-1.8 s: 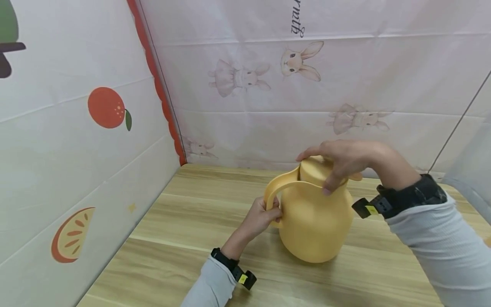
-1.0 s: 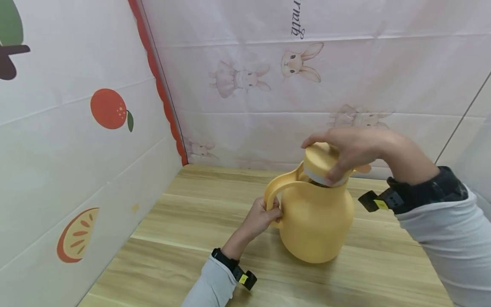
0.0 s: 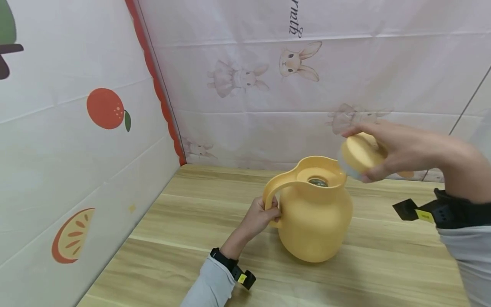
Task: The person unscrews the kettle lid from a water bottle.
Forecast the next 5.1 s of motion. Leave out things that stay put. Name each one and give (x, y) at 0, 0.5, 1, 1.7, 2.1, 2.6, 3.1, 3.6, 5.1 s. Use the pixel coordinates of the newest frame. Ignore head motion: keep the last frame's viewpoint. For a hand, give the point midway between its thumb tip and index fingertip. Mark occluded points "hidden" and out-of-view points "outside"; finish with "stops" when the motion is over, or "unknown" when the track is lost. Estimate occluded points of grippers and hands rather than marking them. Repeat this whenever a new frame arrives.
yellow and white jug lid: (362, 157) (378, 161) (383, 176) (383, 194) (383, 204) (382, 213) (383, 214) (387, 217) (379, 236)
right hand: (348, 157) (365, 161) (372, 177) (371, 194) (372, 204) (371, 212) (376, 209) (382, 215) (381, 235)

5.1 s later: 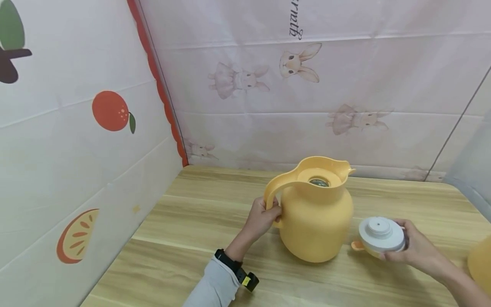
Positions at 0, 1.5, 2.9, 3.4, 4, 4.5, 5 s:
yellow thermos jug: (315, 212) (315, 213) (312, 198) (307, 188) (306, 177) (303, 169) (301, 166)
yellow and white jug lid: (381, 237) (371, 253) (357, 226) (349, 214) (343, 200) (339, 191) (337, 189)
left hand: (274, 212) (274, 211) (272, 190) (270, 181) (270, 173) (272, 167) (271, 164)
right hand: (383, 236) (374, 255) (360, 226) (351, 214) (349, 206) (346, 200) (344, 196)

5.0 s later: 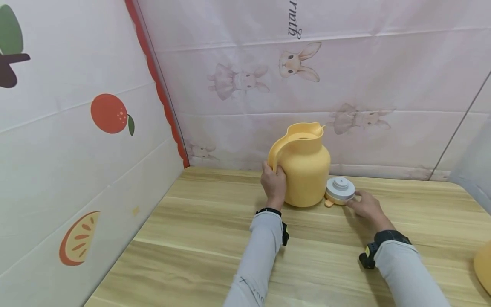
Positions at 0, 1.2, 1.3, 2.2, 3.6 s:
left hand: (272, 166) (272, 171) (273, 171) (272, 187) (298, 219)
right hand: (347, 197) (342, 205) (341, 205) (333, 205) (344, 219)

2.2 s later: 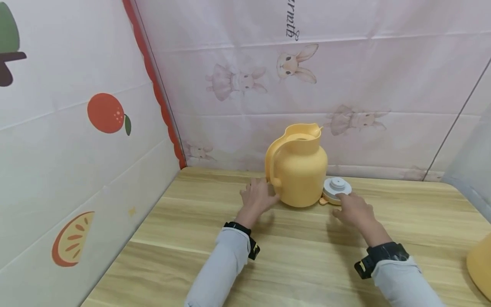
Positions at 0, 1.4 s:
left hand: (270, 188) (296, 220)
right hand: (330, 205) (342, 219)

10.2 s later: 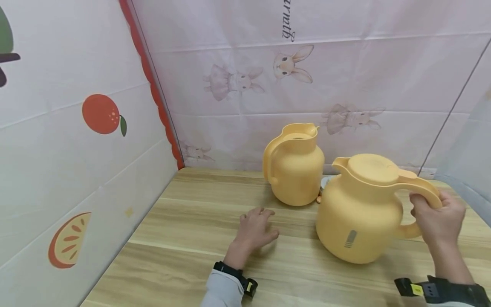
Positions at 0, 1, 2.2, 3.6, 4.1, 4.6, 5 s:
yellow thermos jug: (361, 213) (324, 211) (313, 211) stops
yellow and white jug lid: (374, 169) (329, 168) (316, 168) stops
left hand: (273, 222) (252, 220) (250, 213) (286, 183) (312, 173) (323, 170) (332, 170)
right hand: (411, 195) (364, 192) (352, 195) stops

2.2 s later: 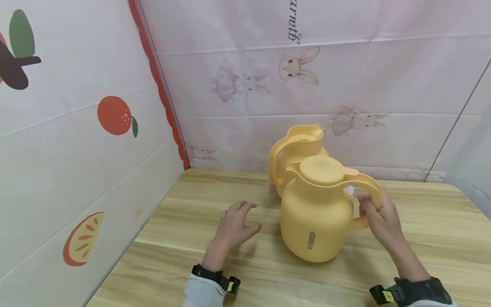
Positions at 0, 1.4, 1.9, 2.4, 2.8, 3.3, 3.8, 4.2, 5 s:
left hand: (255, 214) (292, 184) (318, 175) (329, 171) (339, 172) (342, 170) (344, 167) (344, 166) (339, 166)

